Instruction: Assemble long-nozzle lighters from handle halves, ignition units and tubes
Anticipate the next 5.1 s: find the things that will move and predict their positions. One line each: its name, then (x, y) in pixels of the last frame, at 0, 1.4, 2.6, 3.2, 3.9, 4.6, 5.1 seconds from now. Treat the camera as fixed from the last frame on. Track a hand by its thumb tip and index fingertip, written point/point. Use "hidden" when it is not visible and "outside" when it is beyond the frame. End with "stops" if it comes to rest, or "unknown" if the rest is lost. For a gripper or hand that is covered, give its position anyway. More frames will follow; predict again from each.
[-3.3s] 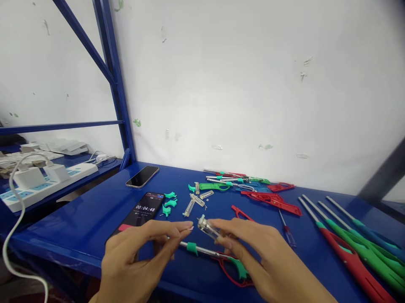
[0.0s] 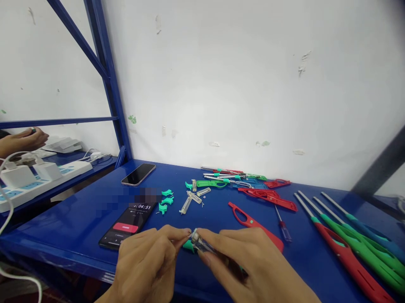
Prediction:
clear lighter fuel tank: (205, 246) (215, 242) (274, 274) (272, 270) (270, 265) stops
open red lighter with nozzle tube: (233, 268) (233, 268) (247, 266) (239, 264) (256, 267) (239, 264) (242, 266)
left hand: (175, 235)/(166, 269) (201, 243)/(206, 240) (243, 249)/(246, 259) (232, 247)/(238, 263) (243, 253)/(249, 265) (242, 246)/(247, 255) (247, 249)/(250, 263)
right hand: (204, 254)/(198, 262) (218, 248)/(215, 265) (280, 272)/(277, 286) (283, 273)/(279, 286) (279, 268)/(281, 279) (284, 272)/(280, 281) (282, 272)/(284, 281)

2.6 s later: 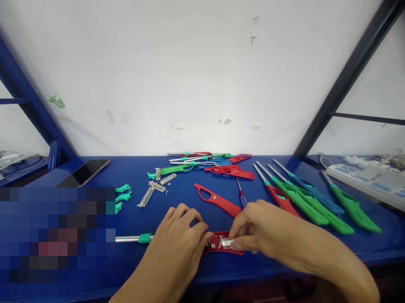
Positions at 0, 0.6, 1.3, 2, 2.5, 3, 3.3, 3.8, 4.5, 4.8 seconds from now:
clear lighter fuel tank: (228, 243) (228, 239) (227, 236) stops
open red lighter with nozzle tube: (209, 242) (204, 242) (218, 240) (203, 242) (205, 244) (208, 241) (209, 241) (206, 240) (204, 240) (203, 240)
left hand: (203, 229)/(208, 236) (195, 229)/(202, 241) (204, 232)/(210, 241) (203, 226)/(209, 232) (207, 227)/(210, 239) (201, 228)/(214, 242) (202, 228)/(212, 241) (199, 228)/(210, 236) (201, 221)/(205, 230) (203, 224)/(208, 232)
right hand: (233, 240)/(231, 253) (236, 239)/(233, 252) (234, 235)/(235, 245) (238, 238)/(235, 247) (237, 238)/(237, 246) (238, 237)/(237, 244) (238, 236)/(237, 243) (236, 235)/(236, 242) stops

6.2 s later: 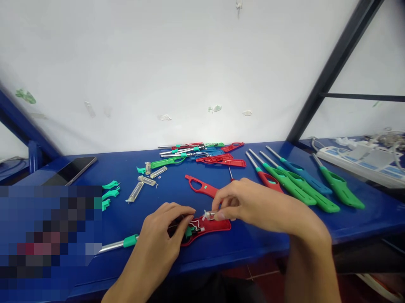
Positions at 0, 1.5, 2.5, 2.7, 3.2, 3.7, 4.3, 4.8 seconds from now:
clear lighter fuel tank: (213, 215) (206, 215) (207, 216) (206, 216) (207, 212) (207, 214) (205, 214) (205, 211)
right hand: (216, 215)/(216, 221) (208, 216)/(208, 220) (210, 215)/(207, 219) (211, 216)/(208, 220) (209, 212)/(206, 217) (208, 217)/(205, 221) (205, 219)/(208, 223) (206, 213)/(204, 217)

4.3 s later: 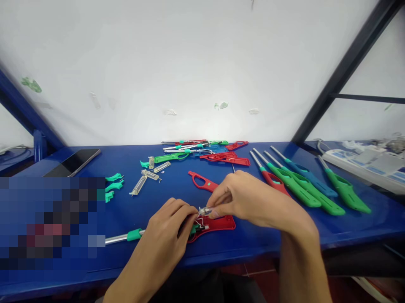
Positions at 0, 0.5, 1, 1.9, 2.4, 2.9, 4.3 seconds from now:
clear lighter fuel tank: (209, 210) (208, 207) (208, 208) (208, 209) (208, 209) (207, 211) (211, 220)
right hand: (209, 215)/(211, 219) (210, 209)/(208, 213) (208, 210)/(207, 213) (208, 211)/(205, 214) (208, 212)/(206, 216) (210, 212)/(205, 215) (214, 216)/(214, 227)

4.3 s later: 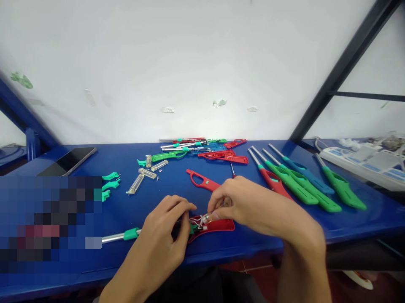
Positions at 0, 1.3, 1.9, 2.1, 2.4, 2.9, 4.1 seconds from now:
left hand: (187, 211)/(199, 211) (197, 228)/(216, 219) (198, 228)/(217, 219) (197, 228)/(215, 219) (199, 227)/(218, 220) (196, 231)/(219, 223) (196, 229)/(200, 224)
right hand: (212, 214)/(212, 225) (210, 224)/(217, 215) (214, 217)/(215, 213) (213, 217)/(214, 213) (213, 217)/(214, 212) (212, 218)/(215, 213) (216, 223)/(207, 221)

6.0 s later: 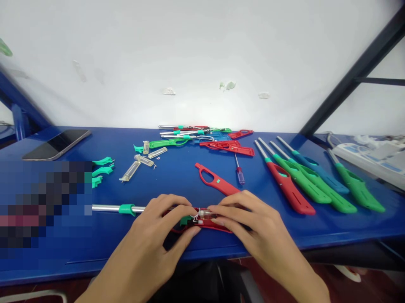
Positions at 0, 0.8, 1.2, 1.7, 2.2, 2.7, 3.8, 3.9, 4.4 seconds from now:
left hand: (193, 222)/(198, 218) (193, 223)/(199, 206) (185, 213)/(195, 215) (177, 212)/(192, 210) (178, 217)/(189, 214) (172, 218)/(180, 207) (181, 225)/(196, 213) (183, 224)/(197, 214) (184, 221)/(199, 214)
right hand: (219, 218)/(205, 213) (218, 219)/(206, 214) (218, 219)/(209, 207) (197, 231)/(189, 217) (198, 230)/(189, 218) (197, 231)/(189, 220) (202, 225)/(199, 217) (202, 224)/(198, 217) (202, 226)/(195, 215)

